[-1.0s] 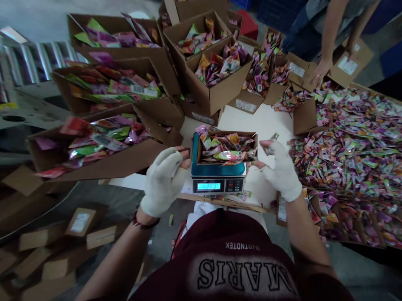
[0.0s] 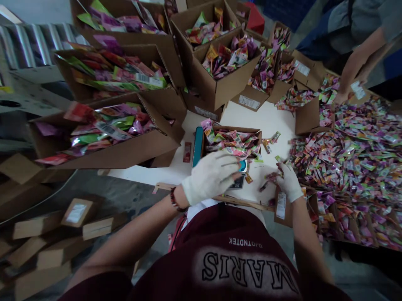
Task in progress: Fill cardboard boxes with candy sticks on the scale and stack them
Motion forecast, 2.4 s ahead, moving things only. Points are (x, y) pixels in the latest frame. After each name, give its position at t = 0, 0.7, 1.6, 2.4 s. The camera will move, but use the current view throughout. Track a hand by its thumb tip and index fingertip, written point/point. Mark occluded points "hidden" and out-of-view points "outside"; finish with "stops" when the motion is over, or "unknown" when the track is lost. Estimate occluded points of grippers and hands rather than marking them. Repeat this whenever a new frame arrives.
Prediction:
large cardboard box of snack packets: (100, 134) (100, 134) (100, 134) (126, 129)
left hand: (238, 174)/(240, 168) (226, 150)/(230, 139) (227, 169)/(227, 149) (78, 132)/(70, 122)
right hand: (273, 172)/(273, 162) (236, 158)/(233, 156) (229, 163)/(229, 157) (241, 160)/(237, 159)

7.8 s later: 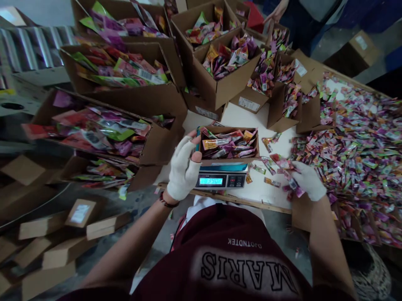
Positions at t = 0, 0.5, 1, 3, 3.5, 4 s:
small cardboard box of candy sticks: (229, 144) (229, 144) (229, 144) hidden (67, 168) (67, 168)
small cardboard box of candy sticks: (254, 92) (254, 92) (254, 92) (254, 92) (270, 116) (279, 130)
handful of candy sticks: (285, 166) (228, 148) hidden hidden hidden hidden
left hand: (200, 155)/(201, 138) (228, 154)/(226, 141) (198, 157)/(201, 144) unknown
right hand: (291, 171)/(283, 169) (229, 151)/(225, 147) (292, 167)/(288, 158) unknown

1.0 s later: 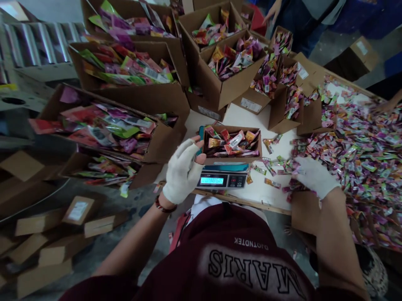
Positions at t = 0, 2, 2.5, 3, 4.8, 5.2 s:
small cardboard box of candy sticks: (232, 144) hidden (72, 164) stops
small cardboard box of candy sticks: (256, 92) (256, 92) (272, 117) (281, 131) (226, 156) (233, 151)

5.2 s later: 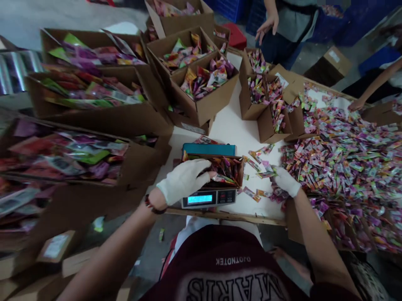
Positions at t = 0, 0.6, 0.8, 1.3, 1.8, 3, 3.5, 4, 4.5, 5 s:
handful of candy sticks: hidden hidden hidden (250, 174) (240, 164) hidden hidden hidden hidden hidden
left hand: (214, 172)/(211, 172) (175, 184)/(183, 172) (176, 184)/(182, 175) (219, 181)/(218, 178) (219, 183)/(218, 174) (192, 179)/(197, 171) (182, 193)/(188, 187) (186, 186)/(192, 174) (176, 195)/(182, 187) (185, 192)/(191, 184)
right hand: (269, 174)/(266, 174) (252, 185)/(253, 181) (251, 198)/(250, 195) (254, 177)/(254, 173) (239, 176)/(237, 169) (247, 165)/(247, 156) (244, 172)/(244, 169) (236, 180)/(229, 181) (245, 164)/(241, 160) (251, 194)/(251, 198)

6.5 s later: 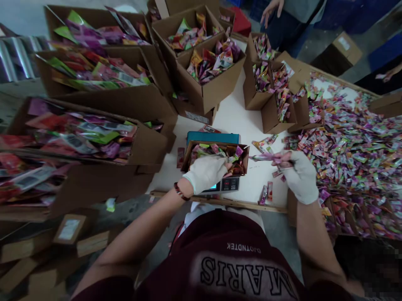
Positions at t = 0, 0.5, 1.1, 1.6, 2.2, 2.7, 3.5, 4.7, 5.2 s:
small cardboard box of candy sticks: (217, 159) (217, 159) (217, 159) (215, 155) (233, 148) (240, 109) stops
small cardboard box of candy sticks: (311, 209) (311, 209) (311, 209) (311, 209) (311, 209) (301, 184) (285, 147) (215, 147) (215, 147)
left hand: (228, 166)/(223, 169) (167, 172)/(171, 172) (180, 183)/(183, 170) (207, 166)/(209, 168) (201, 151)/(204, 143) (206, 153)/(209, 147) (215, 154)/(219, 142) (186, 160)/(183, 144) (198, 165)/(202, 155)
right hand: (278, 163)/(277, 162) (264, 161)/(261, 153) (269, 157)/(263, 150) (213, 149)/(211, 149) (231, 163)/(223, 161) (230, 115)/(232, 112) (287, 167)/(287, 167) unknown

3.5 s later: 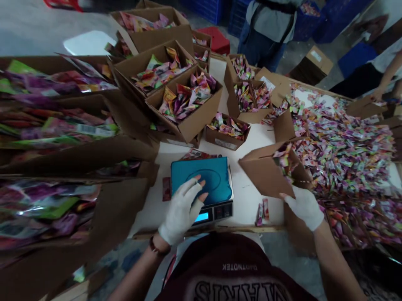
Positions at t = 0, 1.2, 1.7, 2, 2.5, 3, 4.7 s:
small cardboard box of candy sticks: (276, 170) (201, 192) stops
left hand: (203, 196)/(207, 181) (168, 219)/(163, 199) (184, 219)/(187, 206) (217, 212)/(208, 194) (201, 205)/(199, 203) (143, 249)/(147, 252) (202, 222)/(205, 213)

